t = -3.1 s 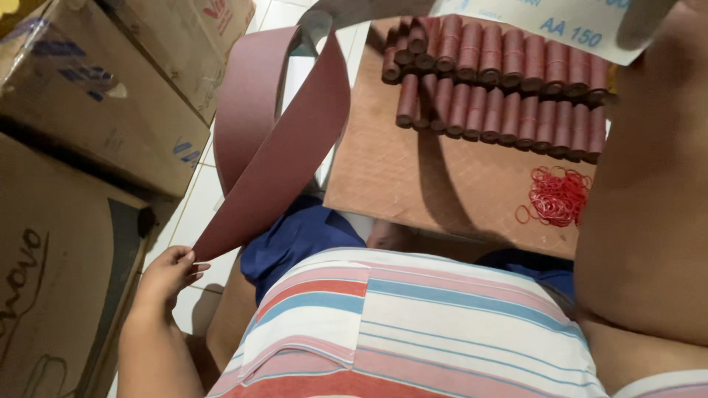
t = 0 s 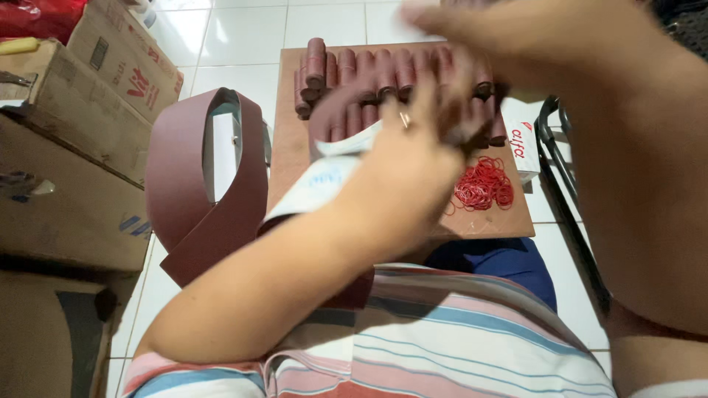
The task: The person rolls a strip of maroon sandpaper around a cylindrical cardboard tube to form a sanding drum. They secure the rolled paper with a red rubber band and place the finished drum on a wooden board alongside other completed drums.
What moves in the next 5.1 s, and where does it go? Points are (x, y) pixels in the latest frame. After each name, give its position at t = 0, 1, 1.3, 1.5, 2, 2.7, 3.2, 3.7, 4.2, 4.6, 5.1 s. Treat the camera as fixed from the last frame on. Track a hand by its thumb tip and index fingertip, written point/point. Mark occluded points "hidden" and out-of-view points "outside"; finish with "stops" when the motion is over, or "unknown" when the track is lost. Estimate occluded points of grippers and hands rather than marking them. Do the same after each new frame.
maroon sandpaper strip with white printed backing: (332, 166) (427, 127) (408, 129) (404, 115) (408, 119) (407, 139) (358, 164) (384, 203) (420, 209) (436, 232) (435, 237)
left hand: (434, 186)/(471, 130) (311, 211)/(320, 191) (325, 176)/(327, 159) (322, 151)/(337, 121) (370, 155)/(386, 141) (414, 237)/(413, 223) (302, 152)/(282, 121) (362, 219)/(357, 162) (411, 237)/(393, 181) (437, 275)/(430, 249) (436, 298)/(415, 288)
right hand: (402, 17)/(490, 69) outside/(492, 3) (449, 18)/(450, 11) (439, 17)/(435, 22) (434, 66)/(449, 54) (344, 179)/(350, 157) (373, 196)/(382, 174) (420, 206)/(421, 163) (448, 218)/(440, 176) (467, 268)/(453, 240) (459, 294)/(445, 285)

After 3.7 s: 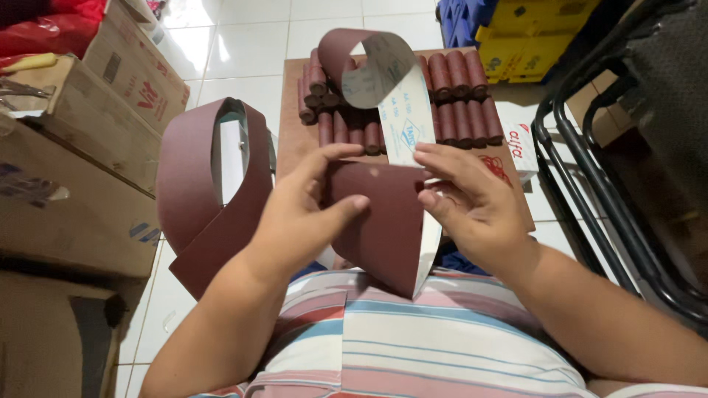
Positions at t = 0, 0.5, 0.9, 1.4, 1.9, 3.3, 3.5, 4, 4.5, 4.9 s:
maroon sandpaper strip with white printed backing: (387, 193) (421, 194) (437, 218) (436, 224) (434, 181) (432, 188) stops
left hand: (366, 210)/(361, 156) (413, 221)/(395, 168) (439, 257)/(432, 234) (439, 282)/(419, 274) (401, 212)/(420, 201) (433, 211)/(419, 215) (429, 213)/(418, 221) (434, 215)/(421, 214) (400, 214)/(422, 194) (405, 215)/(406, 221)
right hand: (421, 195)/(421, 155) (447, 203)/(439, 162) (468, 251)/(454, 225) (461, 277)/(447, 270) (471, 209)/(444, 177) (443, 211)/(443, 207) (443, 211)/(447, 213) (456, 212)/(450, 206) (451, 215)/(455, 193) (452, 209)/(461, 207)

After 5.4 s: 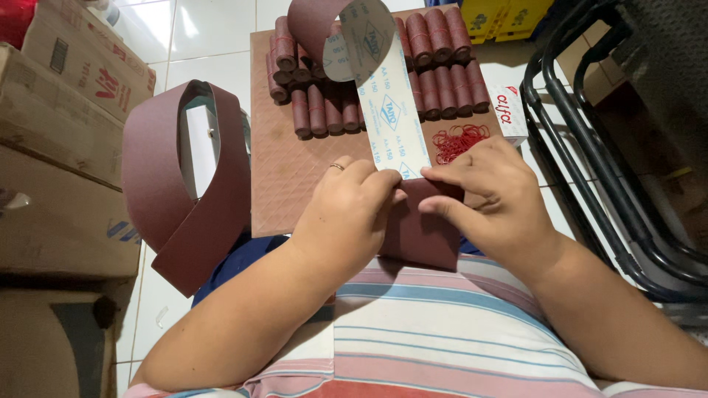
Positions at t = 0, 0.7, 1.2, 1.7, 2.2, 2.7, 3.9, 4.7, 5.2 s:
maroon sandpaper strip with white printed backing: (405, 166) (404, 166) (403, 164) (402, 167) (402, 166) (399, 168) stops
left hand: (398, 192)/(390, 195) (402, 191)/(399, 189) (407, 189)/(405, 186) (416, 208)/(407, 185) (411, 189)/(403, 185) (413, 195)/(397, 193) (402, 185)/(385, 167) (402, 187)/(379, 180) (388, 180)/(381, 139)
right hand: (420, 206)/(424, 172) (427, 187)/(449, 136) (429, 179)/(438, 133) (424, 198)/(428, 182) (425, 190)/(438, 163) (431, 186)/(436, 187) (421, 187)/(430, 173) (426, 179)/(424, 172) (426, 180)/(427, 176)

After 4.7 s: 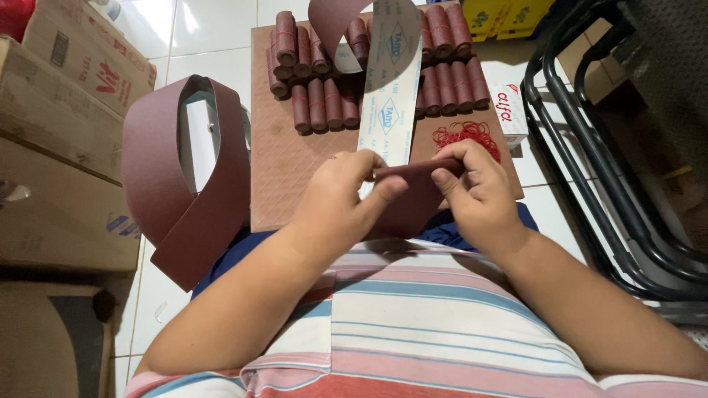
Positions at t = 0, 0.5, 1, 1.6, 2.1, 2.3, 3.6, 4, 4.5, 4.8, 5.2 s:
left hand: (402, 179)/(380, 173) (388, 173)/(382, 131) (391, 191)/(376, 177) (395, 200)/(372, 194) (403, 180)/(386, 185) (406, 181)/(390, 187) (402, 176)/(392, 184) (404, 191)/(394, 167) (403, 178)/(387, 176) (404, 181)/(391, 172) (399, 167)/(382, 170)
right hand: (427, 173)/(425, 165) (426, 174)/(427, 169) (409, 192)/(426, 163) (409, 185)/(415, 172) (418, 186)/(436, 145) (421, 181)/(432, 153) (409, 196)/(419, 157) (410, 184)/(425, 177) (410, 184)/(423, 158) (411, 180)/(424, 177) (409, 177)/(423, 155)

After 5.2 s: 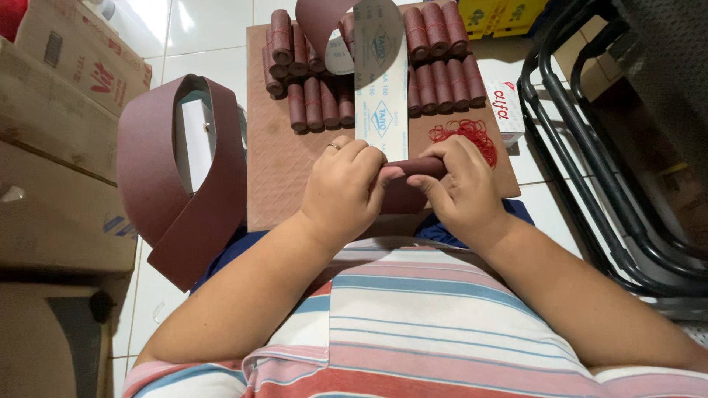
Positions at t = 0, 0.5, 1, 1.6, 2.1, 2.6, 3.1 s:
maroon sandpaper strip with white printed backing: (393, 151) (389, 145) (386, 142) (385, 155) (384, 158) (389, 161) (385, 164)
left hand: (397, 165)/(379, 168) (399, 165)/(381, 163) (399, 167)/(382, 164) (397, 167)/(376, 154) (387, 162)/(374, 153) (381, 160)/(379, 143) (390, 168)/(372, 154)
right hand: (407, 175)/(421, 153) (404, 178)/(419, 153) (409, 170)/(419, 153) (414, 164)/(428, 167) (410, 171)/(425, 164) (421, 160)/(429, 164) (415, 164)/(420, 176)

